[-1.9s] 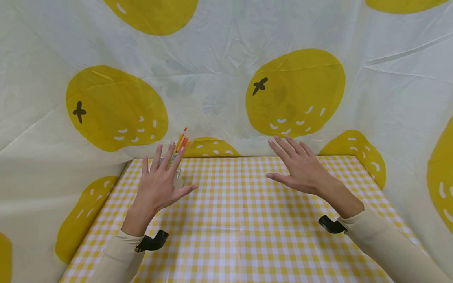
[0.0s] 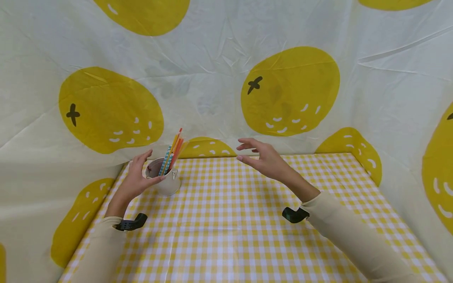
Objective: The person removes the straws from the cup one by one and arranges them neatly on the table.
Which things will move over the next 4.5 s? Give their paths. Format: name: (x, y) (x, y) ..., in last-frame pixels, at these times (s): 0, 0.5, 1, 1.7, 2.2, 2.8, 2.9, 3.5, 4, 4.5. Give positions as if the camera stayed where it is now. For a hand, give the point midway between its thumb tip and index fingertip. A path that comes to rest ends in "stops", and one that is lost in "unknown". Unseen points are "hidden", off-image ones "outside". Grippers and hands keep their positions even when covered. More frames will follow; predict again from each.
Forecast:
right hand: (242, 149) (229, 154) (217, 157) (201, 160) (186, 165) (177, 163) (176, 162) (175, 160) (175, 161) (176, 165)

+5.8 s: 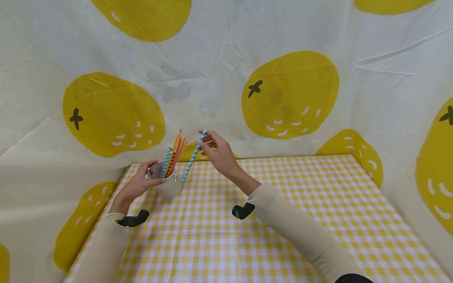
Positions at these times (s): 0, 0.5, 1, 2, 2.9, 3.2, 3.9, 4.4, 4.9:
blue straw with white pattern: (194, 156) (209, 163) (219, 169) (216, 184) (200, 192) (195, 197) (187, 208) (185, 212) (184, 217)
right hand: (202, 138) (214, 139) (224, 145) (218, 162) (204, 172) (199, 177) (190, 189) (189, 195) (187, 200)

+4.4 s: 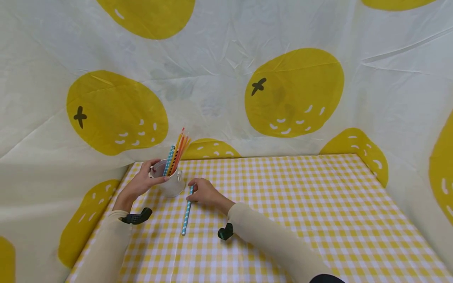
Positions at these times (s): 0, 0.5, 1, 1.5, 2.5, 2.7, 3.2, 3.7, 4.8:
black and white striped straw: (174, 161) (174, 161) (174, 161) (174, 161) hidden hidden (178, 162) (180, 158) (188, 148)
right hand: (191, 193) (189, 198) (190, 189) (186, 169) (181, 157) (182, 156) (184, 157) (186, 149) (196, 131)

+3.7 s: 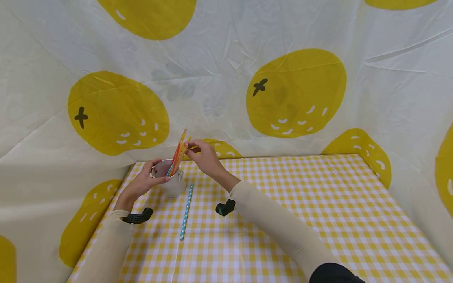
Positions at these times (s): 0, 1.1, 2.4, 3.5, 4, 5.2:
black and white striped straw: (181, 158) (189, 148) (208, 169) (208, 186) (206, 194) (198, 207)
right hand: (187, 149) (197, 131) (212, 139) (212, 160) (209, 170) (201, 183)

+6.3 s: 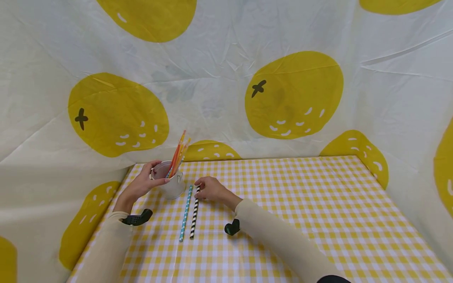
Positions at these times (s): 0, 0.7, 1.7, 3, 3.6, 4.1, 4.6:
right hand: (198, 192) (198, 195) (202, 188) (200, 171) (193, 163) (187, 160) (184, 162)

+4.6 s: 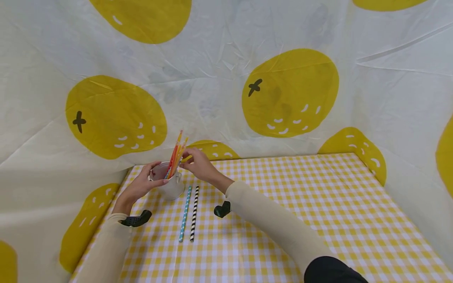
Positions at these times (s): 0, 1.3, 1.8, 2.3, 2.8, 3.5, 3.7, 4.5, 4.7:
green dotted straw: hidden hidden (183, 154) (185, 151) (187, 147) (201, 152) (208, 157) (213, 177) (210, 181)
right hand: (182, 162) (185, 156) (188, 147) (190, 140) (194, 132) (208, 129) (211, 132) (213, 150) (212, 154)

